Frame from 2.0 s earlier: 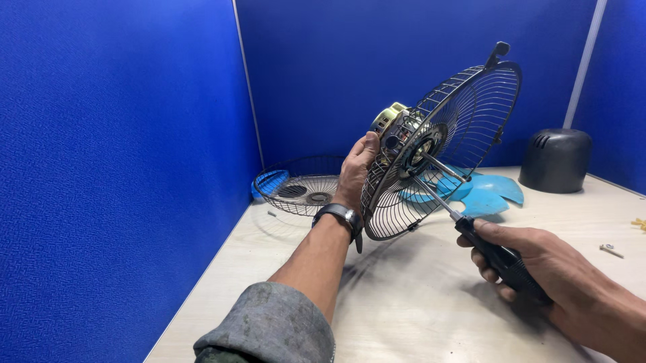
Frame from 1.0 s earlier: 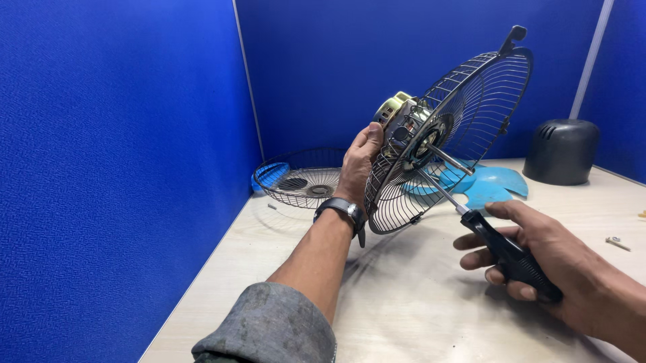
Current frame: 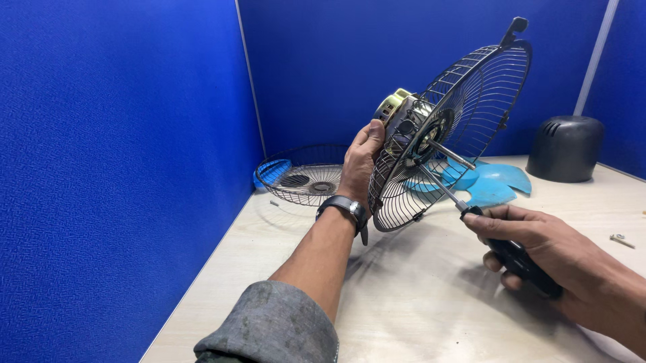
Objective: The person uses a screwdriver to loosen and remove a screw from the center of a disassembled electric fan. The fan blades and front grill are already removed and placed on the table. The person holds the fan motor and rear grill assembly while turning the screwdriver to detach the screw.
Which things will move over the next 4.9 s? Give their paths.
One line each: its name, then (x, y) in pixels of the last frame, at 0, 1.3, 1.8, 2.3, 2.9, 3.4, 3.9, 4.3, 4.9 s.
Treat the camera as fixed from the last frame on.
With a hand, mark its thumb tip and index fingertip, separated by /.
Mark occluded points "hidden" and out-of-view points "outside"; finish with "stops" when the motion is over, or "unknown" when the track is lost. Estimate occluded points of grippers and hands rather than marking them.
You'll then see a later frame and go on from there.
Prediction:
left hand: (373, 119)/(395, 122) (375, 120)/(395, 122) (378, 119)/(396, 122) (379, 119)/(398, 121) (379, 119)/(399, 121) (370, 126)/(388, 131) (371, 128)/(381, 131) (369, 128)/(383, 133) (373, 127)/(388, 130)
right hand: (475, 216)/(479, 235) (483, 203)/(481, 232) (478, 215)/(481, 234) (490, 211)/(482, 238) (489, 208)/(480, 233) (491, 204)/(478, 225) (492, 200)/(480, 227) (474, 222)/(479, 228) (470, 224)/(474, 231)

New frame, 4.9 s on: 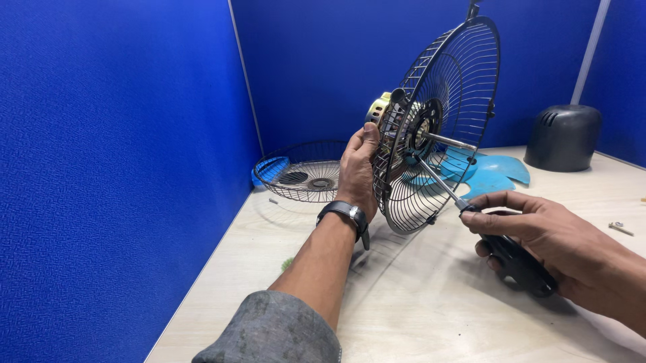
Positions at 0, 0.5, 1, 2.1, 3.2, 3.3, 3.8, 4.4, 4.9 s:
black-handled screwdriver: (489, 230) (492, 232) (481, 227) (469, 219) (468, 224) (468, 225) (470, 222) (472, 224) (475, 219)
left hand: (368, 121)/(384, 124) (373, 116)/(391, 118) (375, 115)/(389, 116) (373, 108)/(379, 109) (384, 105)/(391, 108) (383, 105)/(390, 108) (379, 104)/(386, 108) stops
right hand: (468, 217)/(473, 223) (486, 208)/(479, 221) (470, 203)/(467, 230) (459, 195)/(445, 221) (462, 196)/(442, 216) (454, 199)/(447, 216) (456, 201)/(447, 218) (462, 200)/(456, 219) (472, 195)/(452, 219)

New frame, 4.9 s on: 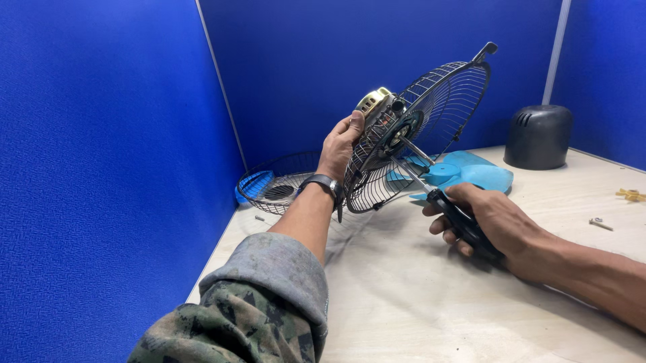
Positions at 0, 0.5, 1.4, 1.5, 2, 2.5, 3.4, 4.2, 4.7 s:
black-handled screwdriver: (452, 213) (450, 215) (437, 214) (437, 216) (436, 214) (447, 218) (444, 224) (441, 224) (442, 218)
left hand: (356, 113)/(366, 119) (354, 114)/(364, 118) (343, 114)/(358, 122) (343, 114)/(358, 122) (342, 114)/(357, 123) (355, 113)/(367, 117) stops
right hand: (448, 190)/(432, 215) (429, 193)/(434, 212) (432, 191)/(414, 212) (429, 193)/(415, 213) (420, 196)/(428, 217) (434, 190)/(421, 216) (423, 200)/(423, 208) (425, 195)/(416, 210) (419, 192)/(416, 207)

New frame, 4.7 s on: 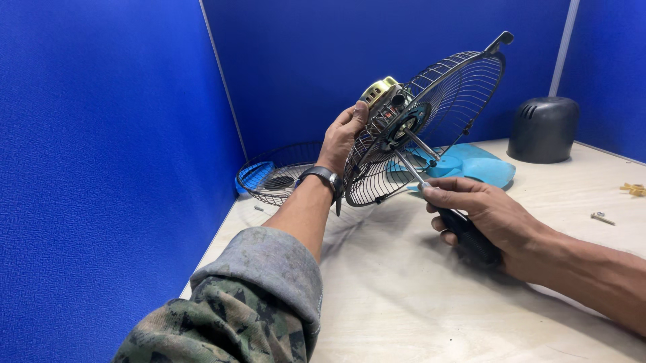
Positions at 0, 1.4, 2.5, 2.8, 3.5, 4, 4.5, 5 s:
right hand: (427, 185)/(424, 200) (431, 200)/(430, 206) (442, 185)/(427, 204) (430, 193)/(428, 196) (439, 186)/(433, 210) (439, 189)/(434, 207) (449, 189)/(428, 204) (454, 187)/(429, 201)

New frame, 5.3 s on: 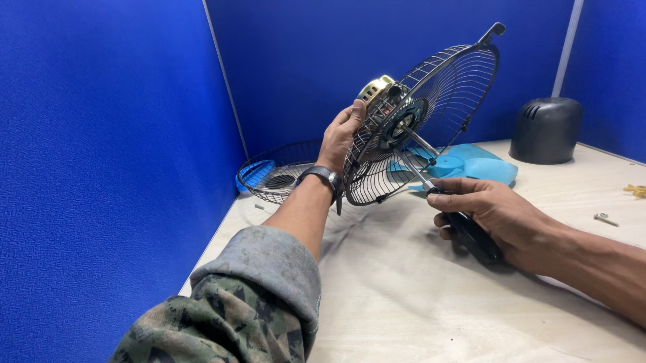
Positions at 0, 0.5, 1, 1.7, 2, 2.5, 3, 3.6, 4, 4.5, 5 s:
fan motor with rear wire grill: (406, 118) (412, 118) (414, 119) (414, 118) (412, 118) (406, 115) (415, 118) (419, 120) (416, 119) (424, 121) (422, 119)
black-handled screwdriver: (451, 212) (454, 214) (459, 215) (459, 219) (460, 213) (461, 207) (464, 211) (465, 216) stops
left hand: (359, 101)/(369, 108) (364, 99)/(374, 105) (366, 101)/(375, 105) (364, 101)/(376, 106) (362, 103)/(373, 107) (358, 101)/(368, 109) (366, 102)/(376, 107) (369, 102)/(379, 106) stops
right hand: (431, 196)/(428, 200) (443, 189)/(434, 201) (448, 186)/(432, 215) (428, 185)/(432, 221) (447, 179)/(433, 218) (443, 177)/(445, 206) (455, 181)/(437, 213) (446, 187)/(440, 212) (445, 185)/(447, 206) (463, 184)/(441, 201) (457, 181)/(437, 199)

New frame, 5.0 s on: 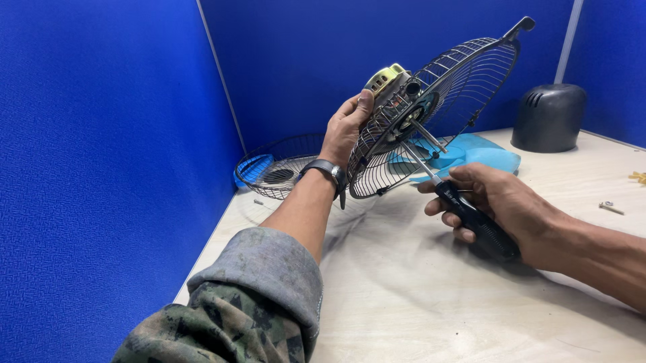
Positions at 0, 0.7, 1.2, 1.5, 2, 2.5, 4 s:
black-handled screwdriver: (462, 208) (462, 206) (460, 206) (457, 207) (463, 210) (462, 211) (478, 237)
right hand: (453, 171)/(433, 190) (448, 174)/(437, 200) (440, 174)/(429, 199) (438, 177)/(430, 195) (446, 177)/(435, 202) (437, 180)/(430, 193) (430, 192)/(425, 208)

